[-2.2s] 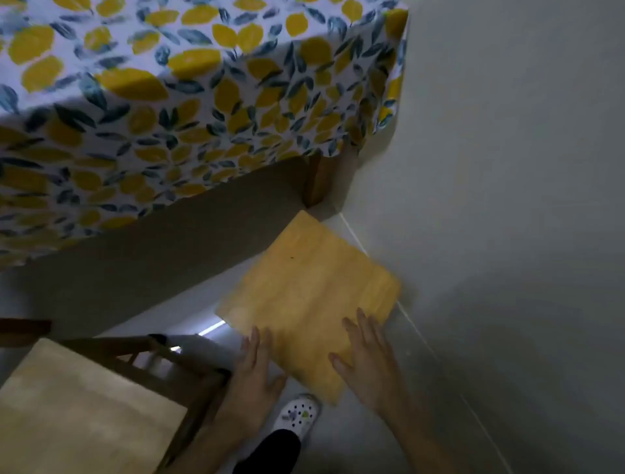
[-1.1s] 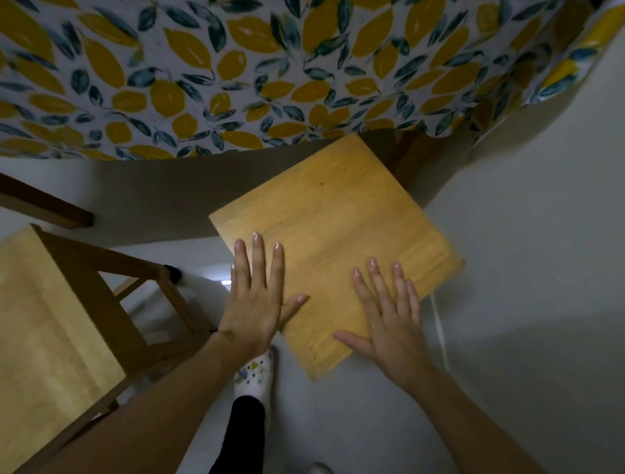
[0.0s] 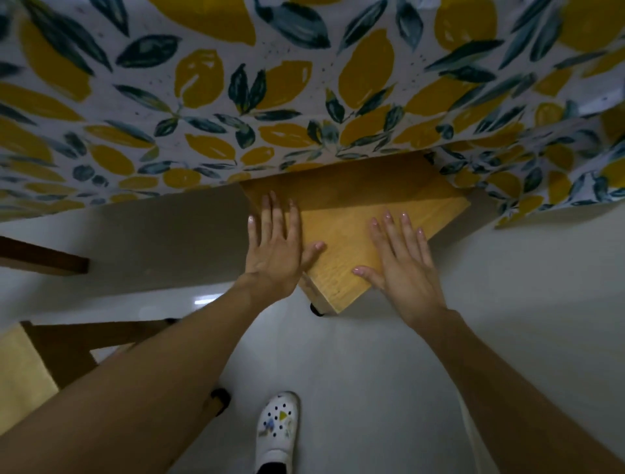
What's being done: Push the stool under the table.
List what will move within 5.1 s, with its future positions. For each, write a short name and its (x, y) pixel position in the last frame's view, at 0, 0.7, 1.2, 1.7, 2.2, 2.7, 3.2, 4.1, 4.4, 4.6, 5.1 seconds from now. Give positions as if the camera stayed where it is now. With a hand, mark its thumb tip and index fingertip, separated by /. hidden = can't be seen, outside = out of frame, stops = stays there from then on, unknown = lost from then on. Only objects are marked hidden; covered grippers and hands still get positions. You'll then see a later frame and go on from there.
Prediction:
square wooden stool: (24, 376) (24, 376) (81, 416) (105, 339) (110, 249) (107, 257) (107, 257) hidden hidden hidden hidden
left hand: (322, 239)/(292, 197) outside outside outside outside outside unknown
right hand: (353, 265)/(375, 222) outside outside outside/(37, 394) (0, 307)/(41, 238) outside unknown

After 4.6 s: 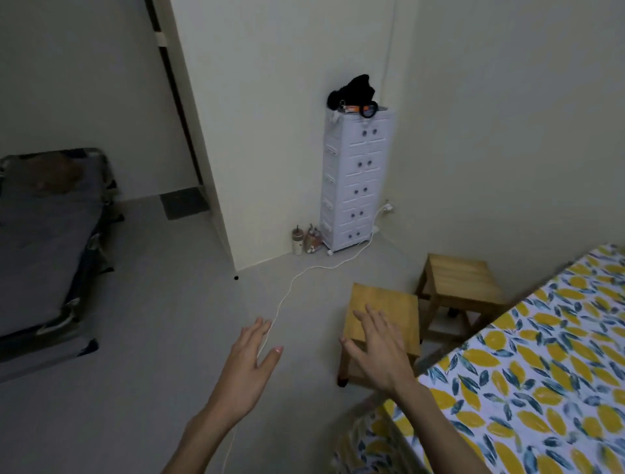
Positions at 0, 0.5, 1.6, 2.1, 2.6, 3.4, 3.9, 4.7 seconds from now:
square wooden stool: (463, 280) (463, 280) (463, 280) (463, 280) (464, 280) (514, 304) (507, 304) (507, 304)
square wooden stool: (383, 318) (383, 318) (383, 318) (383, 318) (383, 318) (383, 318) (383, 318) (378, 344)
left hand: (278, 344)/(269, 315) (320, 221)/(319, 206) (418, 192)/(426, 197) (433, 248)/(441, 250) (445, 263)/(456, 264) (494, 290)/(504, 287) (445, 279)/(458, 280) (373, 290)/(397, 296)
right hand: (342, 334)/(355, 309) (355, 236)/(372, 227) (426, 216)/(441, 224) (436, 262)/(449, 272) (440, 273)/(453, 283) (497, 302)/(516, 310) (442, 291)/(453, 303) (360, 295)/(364, 312)

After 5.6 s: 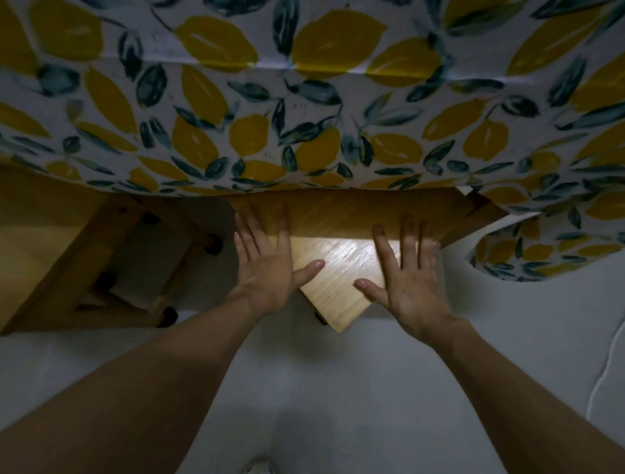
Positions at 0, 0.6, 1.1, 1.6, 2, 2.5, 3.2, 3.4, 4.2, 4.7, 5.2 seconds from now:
square wooden stool: (39, 239) (39, 239) (39, 239) (43, 226) (57, 227) (57, 257) (67, 215) (61, 215) (56, 226) stops
square wooden stool: (347, 239) (352, 245) (394, 248) (394, 248) (394, 248) (394, 248) (394, 248) (394, 248) (394, 248) (376, 232) (356, 228)
left hand: (324, 259)/(280, 206) (324, 255)/(277, 202) (201, 268)/(202, 229) outside outside outside outside outside (226, 289)/(220, 237) (286, 264)/(287, 217) (287, 264)/(287, 216)
right hand: (358, 271)/(378, 230) (358, 268)/(379, 225) (291, 268)/(329, 226) outside outside outside/(10, 278) outside/(16, 210) outside/(6, 207) (262, 289)/(306, 248) (295, 277)/(333, 244) (298, 280)/(331, 244)

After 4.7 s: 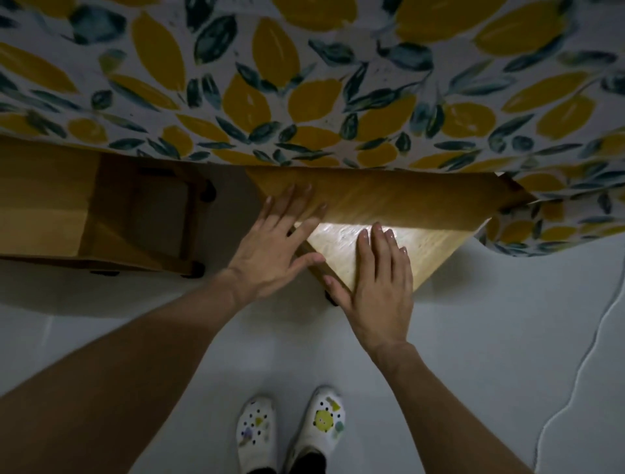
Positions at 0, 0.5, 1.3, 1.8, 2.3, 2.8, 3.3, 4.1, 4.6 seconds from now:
square wooden stool: (386, 215) (369, 211) (405, 224) (425, 221) (444, 218) (552, 217) (552, 217) (552, 217) hidden
left hand: (323, 253)/(323, 203) (325, 253)/(323, 202) (439, 307)/(385, 259) (447, 292)/(399, 242) (441, 288)/(401, 234) (542, 266)/(468, 200) unknown
right hand: (331, 266)/(371, 232) (334, 270)/(368, 232) (499, 311)/(494, 258) (506, 295)/(500, 243) (502, 295)/(496, 244) outside unknown

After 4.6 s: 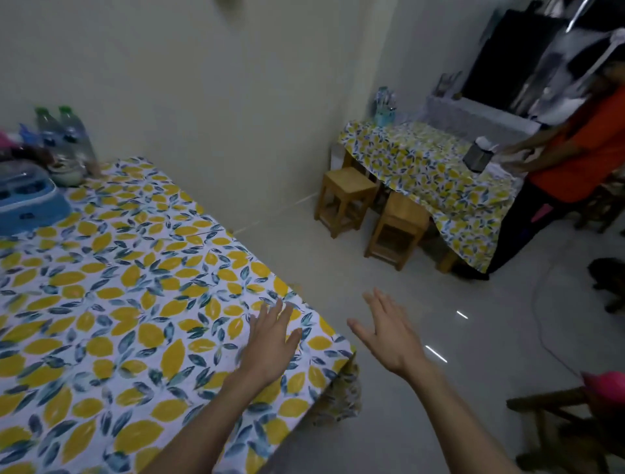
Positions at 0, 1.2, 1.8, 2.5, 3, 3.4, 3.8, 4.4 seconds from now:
square wooden stool: hidden (201, 242) (201, 242) (201, 242) (198, 252) (206, 261) (212, 264) (182, 286)
left hand: (299, 324)/(289, 298) (297, 187)/(277, 183) (261, 184)/(248, 188) (231, 225)/(217, 237) (223, 241)/(208, 249) (238, 226)/(229, 235) (245, 222)/(237, 232) (219, 225)/(208, 234)
right hand: (351, 316)/(366, 290) (317, 162)/(306, 151) (254, 158)/(238, 159) (226, 218)/(210, 221) (233, 240)/(209, 237) (241, 222)/(219, 228) (242, 215)/(221, 216) (212, 217)/(194, 221)

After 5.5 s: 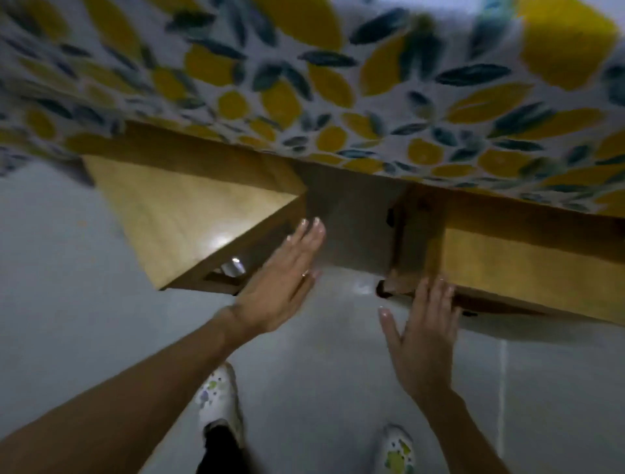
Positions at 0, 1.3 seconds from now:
square wooden stool: (190, 200) (196, 220)
left hand: (321, 270)/(322, 226) (145, 277)/(124, 239)
right hand: (385, 306)/(423, 281) (156, 311)/(189, 246)

